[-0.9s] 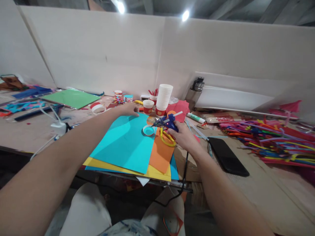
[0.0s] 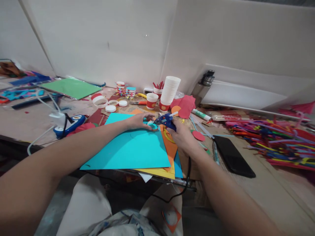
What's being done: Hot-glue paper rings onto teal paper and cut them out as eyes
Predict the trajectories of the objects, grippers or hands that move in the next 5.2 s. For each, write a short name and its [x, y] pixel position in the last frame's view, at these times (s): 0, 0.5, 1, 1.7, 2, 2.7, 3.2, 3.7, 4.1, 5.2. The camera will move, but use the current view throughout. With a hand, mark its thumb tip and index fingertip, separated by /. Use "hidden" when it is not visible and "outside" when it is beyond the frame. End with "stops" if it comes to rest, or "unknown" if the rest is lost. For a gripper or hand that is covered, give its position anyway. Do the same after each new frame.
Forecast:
blue hot glue gun: [166, 121] [162, 121] [164, 122] [165, 121] [166, 120] [164, 118] [159, 118] [159, 118] [157, 117] [155, 116]
left hand: [154, 130]/[156, 118] [152, 130]/[156, 117] [152, 130]/[156, 116] [151, 130]/[156, 115] [146, 131]/[150, 116] [149, 129]/[147, 117] [153, 129]/[155, 116] stops
right hand: [169, 128]/[166, 120] [164, 127]/[162, 121] [169, 128]/[166, 123] [169, 127]/[168, 122] [169, 127]/[167, 120] [167, 124]/[166, 117] [163, 124]/[163, 117] [166, 126]/[164, 121] [159, 122]/[160, 115] [161, 122]/[161, 119]

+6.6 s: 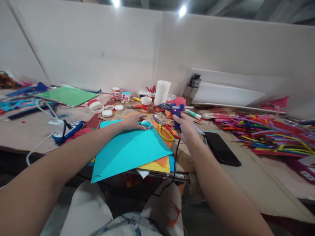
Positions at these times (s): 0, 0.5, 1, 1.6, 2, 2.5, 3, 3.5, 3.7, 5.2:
blue hot glue gun: [174, 110] [171, 114] [190, 111] [181, 112] [178, 112] [177, 112] [195, 104] [203, 100] [198, 102] [180, 109]
left hand: [146, 129]/[147, 116] [147, 122]/[147, 119] [145, 119]/[146, 120] [108, 97]/[109, 98] [90, 86]/[92, 88] [114, 98]/[115, 102] [146, 122]/[145, 117] [150, 129]/[150, 120] [151, 130]/[151, 120] [115, 102]/[113, 103]
right hand: [171, 115]/[174, 115] [167, 117]/[170, 118] [185, 114]/[187, 114] [176, 117]/[180, 116] [174, 118]/[178, 118] [174, 117]/[178, 117] [190, 111]/[194, 111] [200, 109]/[202, 109] [195, 110]/[199, 110] [178, 116]/[180, 114]

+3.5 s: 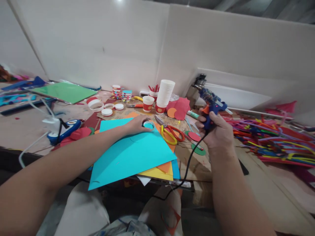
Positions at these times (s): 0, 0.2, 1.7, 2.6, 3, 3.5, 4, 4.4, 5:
blue hot glue gun: [212, 103] [206, 104] [186, 111] [184, 113] [182, 114] [178, 116] [175, 117] [171, 119] [169, 120]
red and white paper ring: [109, 106] [109, 106] hidden hidden [133, 120] [136, 122] stops
left hand: [152, 131]/[152, 121] [152, 131]/[152, 120] [115, 100]/[113, 101] [149, 133]/[149, 133] [132, 122]/[133, 122] [137, 122]/[136, 114] [138, 124]/[137, 118] [137, 125]/[136, 117] [138, 124]/[136, 115]
right hand: [208, 112]/[210, 112] [202, 114]/[206, 113] [183, 119]/[185, 117] [181, 120]/[183, 118] [178, 122]/[182, 121] [175, 124]/[178, 122] [171, 125]/[177, 124] [169, 126]/[172, 123] [168, 127]/[171, 126]

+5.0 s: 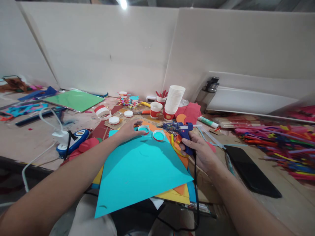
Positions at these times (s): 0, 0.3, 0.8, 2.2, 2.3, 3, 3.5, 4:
left hand: [146, 133]/[143, 123] [145, 134]/[143, 125] [145, 135]/[143, 122] [145, 133]/[144, 125] [145, 134]/[144, 125] [141, 124]/[140, 127] [148, 137]/[150, 125] [144, 134]/[146, 123]

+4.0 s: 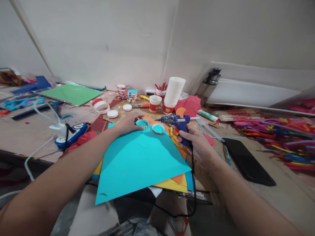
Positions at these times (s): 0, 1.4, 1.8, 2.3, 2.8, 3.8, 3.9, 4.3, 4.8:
left hand: [144, 127]/[145, 116] [139, 113]/[136, 118] [138, 114]/[135, 121] [141, 124]/[138, 117] [142, 126]/[142, 116] [143, 123]/[143, 116] [144, 124]/[143, 116] [144, 124]/[143, 116] [142, 117]/[141, 112]

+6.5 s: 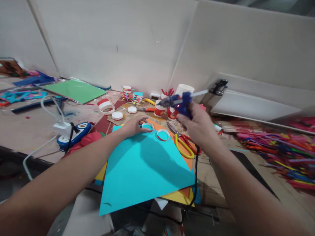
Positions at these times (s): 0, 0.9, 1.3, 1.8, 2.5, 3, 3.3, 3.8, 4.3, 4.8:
blue hot glue gun: [180, 104] [160, 122] [157, 122] stops
right hand: [176, 115]/[177, 107] [162, 129]/[160, 124] [161, 129]/[159, 123] [161, 129]/[159, 123] [159, 129]/[159, 125] [157, 128]/[156, 126] [158, 129]/[157, 126] [159, 128]/[158, 124] [160, 128]/[159, 123] [161, 129]/[160, 125]

